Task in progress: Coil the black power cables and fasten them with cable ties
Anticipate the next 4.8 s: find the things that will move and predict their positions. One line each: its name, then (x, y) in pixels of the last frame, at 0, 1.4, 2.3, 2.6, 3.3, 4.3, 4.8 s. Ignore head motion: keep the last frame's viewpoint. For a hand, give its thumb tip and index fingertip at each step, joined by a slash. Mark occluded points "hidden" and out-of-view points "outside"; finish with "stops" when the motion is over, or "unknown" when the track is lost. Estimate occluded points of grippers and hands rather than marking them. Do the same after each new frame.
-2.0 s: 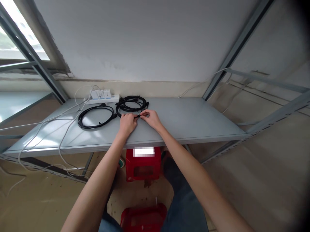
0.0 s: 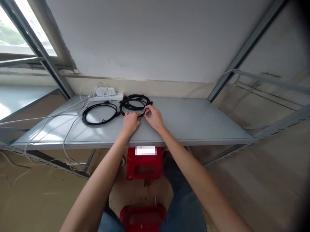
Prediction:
right hand: (145, 115)/(143, 112) (143, 113)/(143, 117) stops

